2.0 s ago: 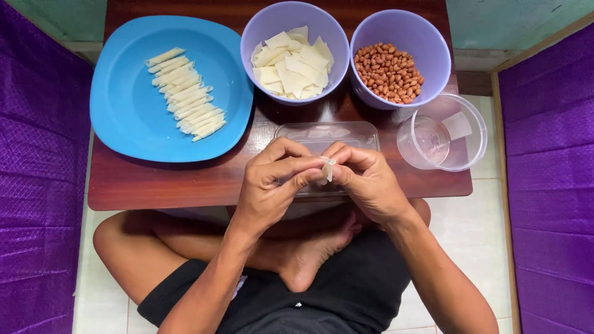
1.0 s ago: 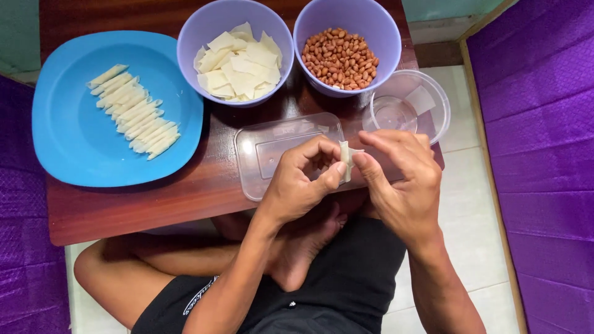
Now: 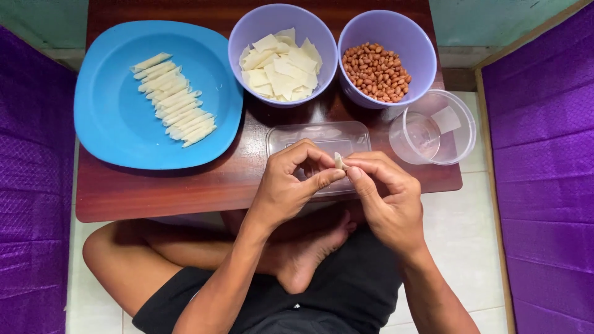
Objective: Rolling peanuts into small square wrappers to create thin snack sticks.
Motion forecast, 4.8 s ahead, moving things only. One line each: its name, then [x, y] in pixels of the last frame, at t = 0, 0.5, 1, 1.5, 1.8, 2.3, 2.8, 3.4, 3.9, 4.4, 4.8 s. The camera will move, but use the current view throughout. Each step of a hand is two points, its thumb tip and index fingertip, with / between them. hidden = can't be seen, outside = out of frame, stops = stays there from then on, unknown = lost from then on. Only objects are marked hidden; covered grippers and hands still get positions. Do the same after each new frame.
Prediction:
thin rolled wrapper stick: [339, 162] [276, 186] [190, 188] [80, 60] [99, 50] [105, 57] [101, 58] [98, 63] stops
small square white wrapper: hidden hidden hidden hidden hidden hidden hidden hidden [246, 68] [248, 50] [249, 35]
left hand: [344, 176]/[336, 166] [287, 202]/[286, 182] [193, 193]/[191, 181] [83, 67]/[77, 62] [87, 56]/[88, 55] [92, 59]/[98, 61] [85, 54]/[97, 56] [221, 40]/[226, 35] [230, 6]/outside [240, 52]/[242, 50] [234, 45]/[238, 50]
right hand: [352, 169]/[340, 166] [287, 187]/[280, 201] [211, 193]/[209, 197] [97, 60]/[99, 51] [134, 44]/[121, 45] [131, 49]/[127, 53] [122, 45]/[124, 49] [274, 68]/[267, 63] [254, 76]/[252, 71] [262, 52]/[261, 28] [264, 46]/[256, 11]

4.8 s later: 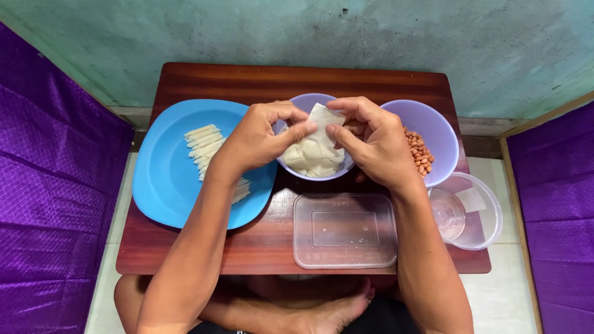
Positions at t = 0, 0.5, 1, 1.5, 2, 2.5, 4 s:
small square white wrapper: [323, 122] [320, 133] [319, 128] [321, 134] [320, 129] [318, 133] [326, 135]
left hand: [312, 129]/[313, 132] [312, 136]/[311, 139] [317, 137]/[313, 137] [317, 130]/[313, 139] [314, 120]/[311, 132] [318, 124]/[309, 145] [324, 128]/[308, 156]
right hand: [333, 130]/[331, 106] [333, 128]/[324, 102] [326, 128]/[320, 105] [333, 120]/[321, 105] [338, 118]/[329, 97] [334, 120]/[326, 99] [340, 121]/[333, 96]

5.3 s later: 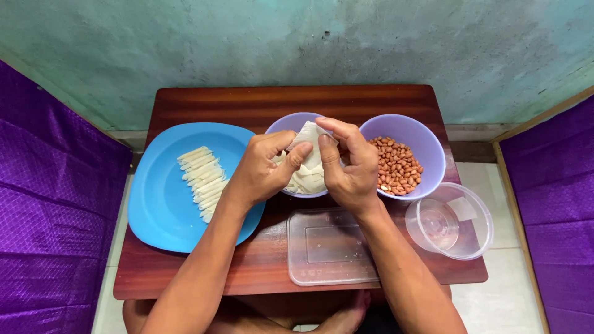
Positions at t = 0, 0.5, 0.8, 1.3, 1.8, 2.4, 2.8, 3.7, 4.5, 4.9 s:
small square white wrapper: [309, 142] [313, 143] [313, 148] [320, 166] [350, 230] [345, 226] [339, 228] [338, 246] [345, 247] [345, 247]
left hand: [309, 149]/[289, 168] [310, 144]/[296, 167] [309, 142]/[297, 164] [299, 142]/[289, 163] [323, 227]/[319, 232] [330, 230]/[331, 224] [331, 226]/[331, 220] [325, 233]/[325, 230] [350, 226]/[346, 220] [373, 152]/[362, 150]
right hand: [323, 136]/[318, 115] [318, 143]/[320, 119] [324, 140]/[318, 115] [333, 154]/[319, 154] [371, 243]/[359, 223] [356, 228]/[352, 223] [348, 231]/[347, 226] [359, 237]/[358, 242] [397, 221]/[389, 216] [389, 186]/[379, 154]

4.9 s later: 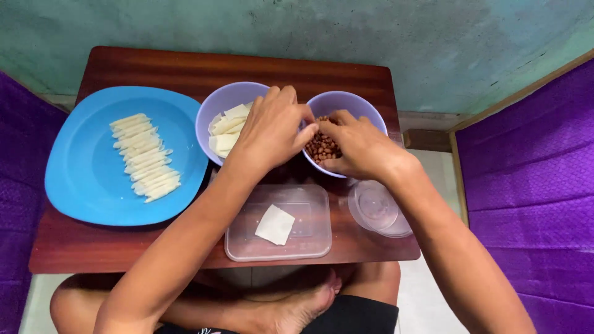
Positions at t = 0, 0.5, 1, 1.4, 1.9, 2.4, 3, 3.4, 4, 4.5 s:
right hand: [329, 163]/[322, 131] [347, 134]/[344, 135] [332, 169]/[315, 132] [349, 133]/[334, 118] [325, 150]/[320, 141] [340, 137]/[351, 134] [340, 158]/[327, 141] [367, 136]/[361, 135] [369, 145]/[363, 137] [369, 131]/[363, 120]

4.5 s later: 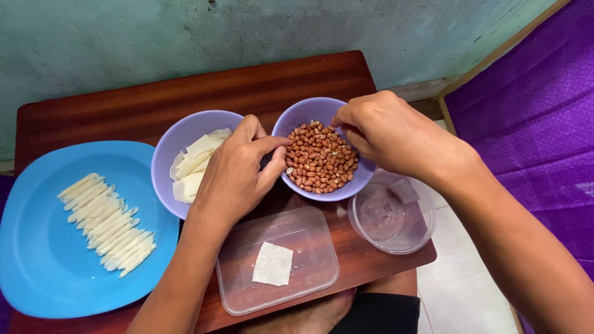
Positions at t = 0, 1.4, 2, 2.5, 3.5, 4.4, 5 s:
small square white wrapper: [273, 263] [273, 263] [273, 263] [273, 263] [273, 263] [273, 263] [267, 252]
left hand: [281, 152]/[283, 142] [281, 155]/[286, 149] [280, 154]/[283, 149] [280, 158]/[283, 154] [277, 162]/[281, 158] [252, 255]/[260, 239] [266, 273]/[265, 259]
right hand: [351, 134]/[341, 122] [329, 147]/[331, 147] [327, 154]/[329, 152] [318, 150]/[324, 148] [322, 178]/[319, 181] [287, 240]/[283, 238] [287, 250]/[283, 248]

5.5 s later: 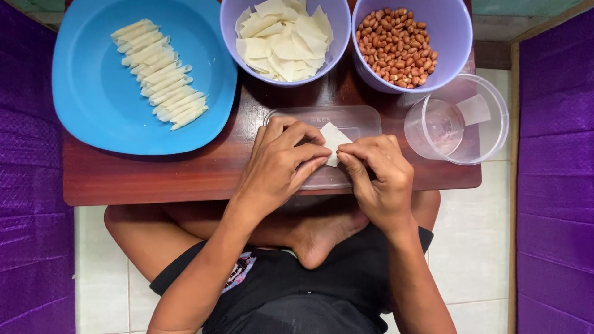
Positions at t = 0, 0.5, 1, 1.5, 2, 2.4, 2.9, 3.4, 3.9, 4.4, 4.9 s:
right hand: [341, 152]/[338, 148] [335, 158]/[334, 155] [338, 163]/[335, 159] [338, 157]/[336, 157] [339, 155]/[334, 154] [337, 162]/[332, 161] [337, 153]/[334, 151] [335, 151]/[333, 150] [333, 156]/[329, 153] [332, 150]/[333, 150] [332, 150]/[331, 148]

